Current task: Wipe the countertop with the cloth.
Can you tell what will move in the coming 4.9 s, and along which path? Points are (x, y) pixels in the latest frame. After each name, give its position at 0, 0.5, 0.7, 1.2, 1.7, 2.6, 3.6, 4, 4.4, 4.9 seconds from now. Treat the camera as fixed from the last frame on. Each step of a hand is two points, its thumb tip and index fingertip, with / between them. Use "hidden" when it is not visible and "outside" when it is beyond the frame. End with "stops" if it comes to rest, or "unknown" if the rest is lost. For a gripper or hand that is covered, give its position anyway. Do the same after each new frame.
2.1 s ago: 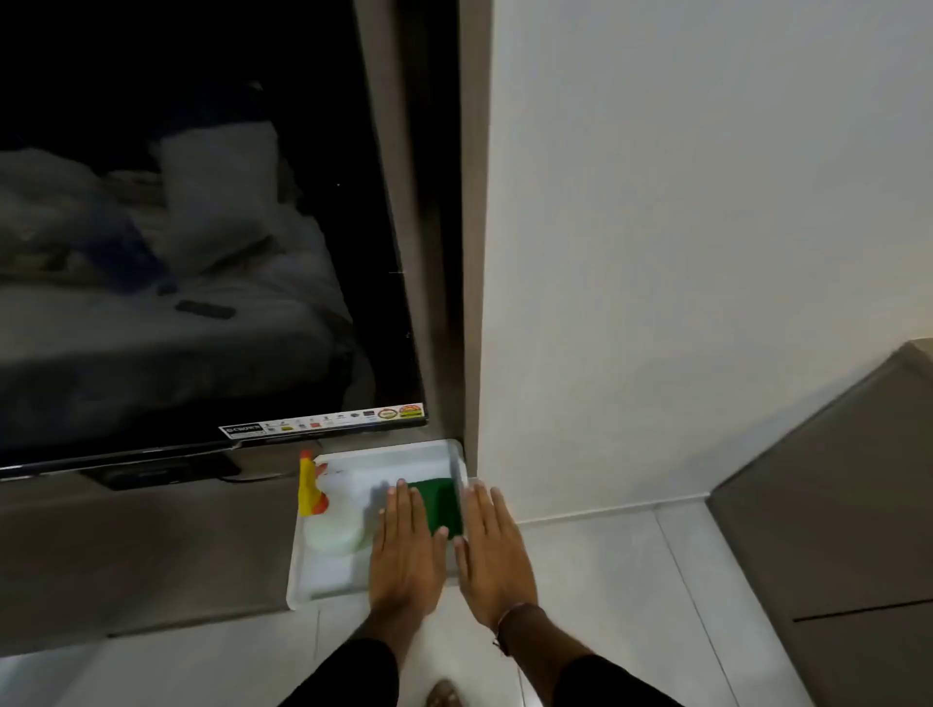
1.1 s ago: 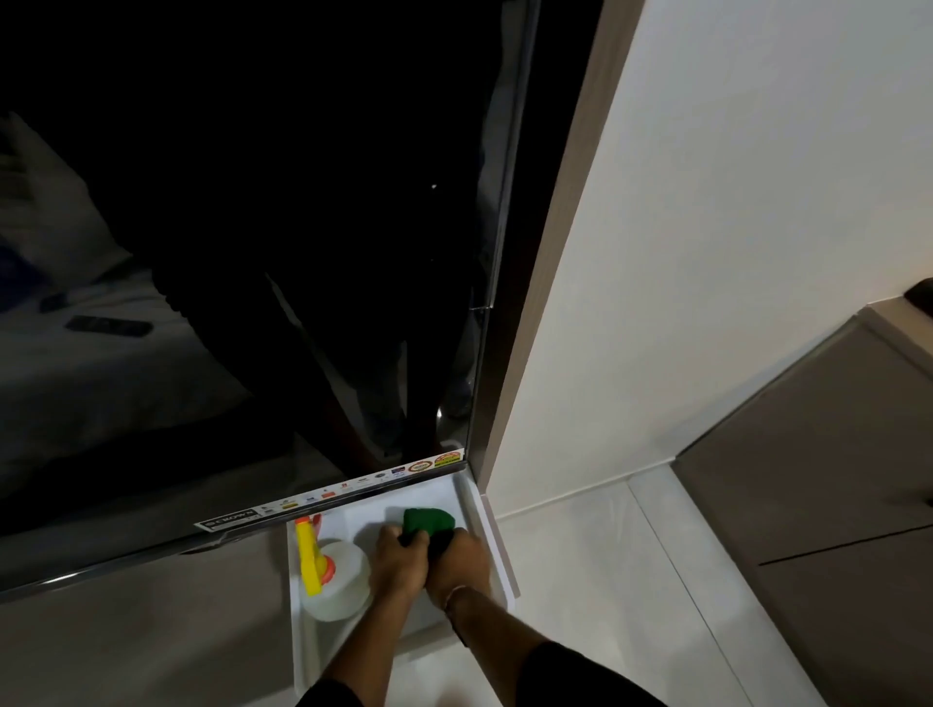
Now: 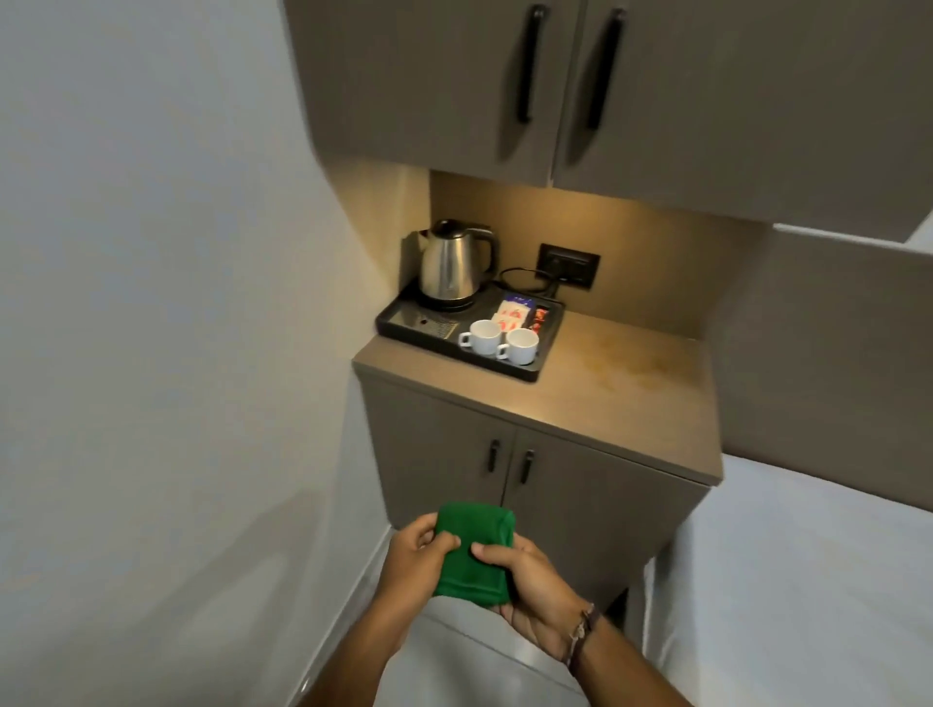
folded green cloth: (472, 552) (622, 442) (659, 418) (637, 404) (629, 410) (685, 394) (687, 366) (619, 367) (617, 332) (616, 354)
left hand: (458, 541)/(473, 523) (582, 402)/(576, 385) (590, 384)/(577, 357) (580, 389)/(573, 364) (579, 392)/(572, 367) stops
right hand: (476, 549)/(465, 531) (621, 426)/(617, 423) (659, 398)/(658, 398) (610, 406)/(630, 382) (602, 414)/(617, 396) (662, 391)/(671, 374) (668, 365)/(673, 350) (612, 378)/(609, 358) (597, 343)/(598, 325) (603, 361)/(600, 344)

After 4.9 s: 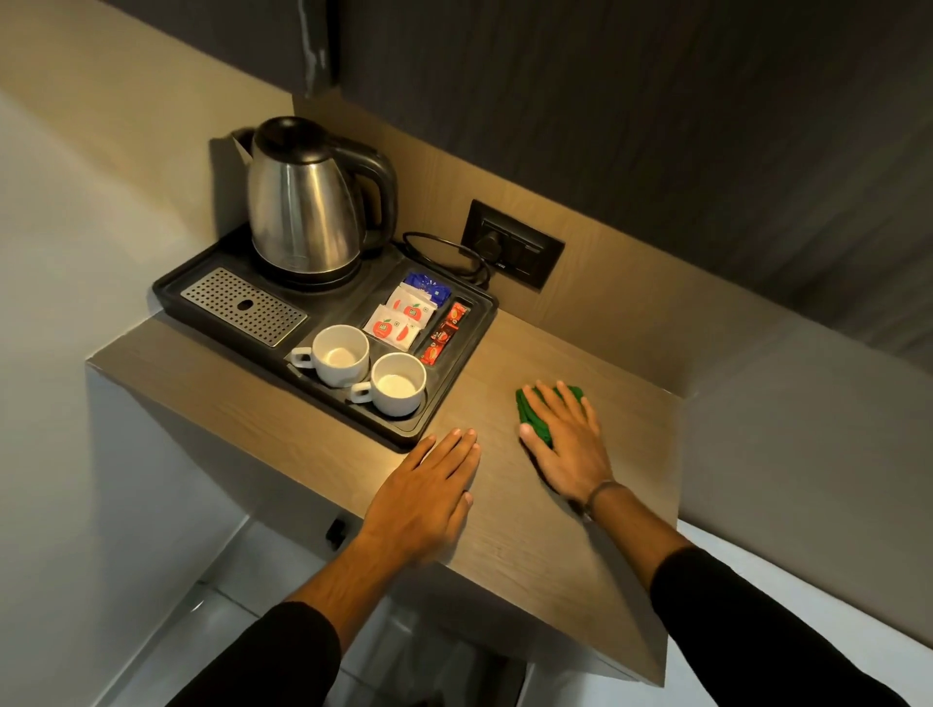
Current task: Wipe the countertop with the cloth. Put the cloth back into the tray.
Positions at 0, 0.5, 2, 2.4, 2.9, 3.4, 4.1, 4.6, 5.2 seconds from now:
folded green cloth: (548, 413) (550, 495) (530, 418) (580, 383) (568, 467) (543, 458) outside hidden hidden
left hand: (470, 489)/(475, 440) (467, 490)/(472, 443) (468, 490)/(473, 443) (468, 490)/(473, 442) (467, 492)/(472, 444) (466, 496)/(468, 445) outside unknown
right hand: (524, 424)/(528, 387) (525, 511)/(529, 464) (504, 433)/(511, 395) (552, 381)/(567, 352) (553, 481)/(555, 436) (516, 466)/(529, 430) outside unknown

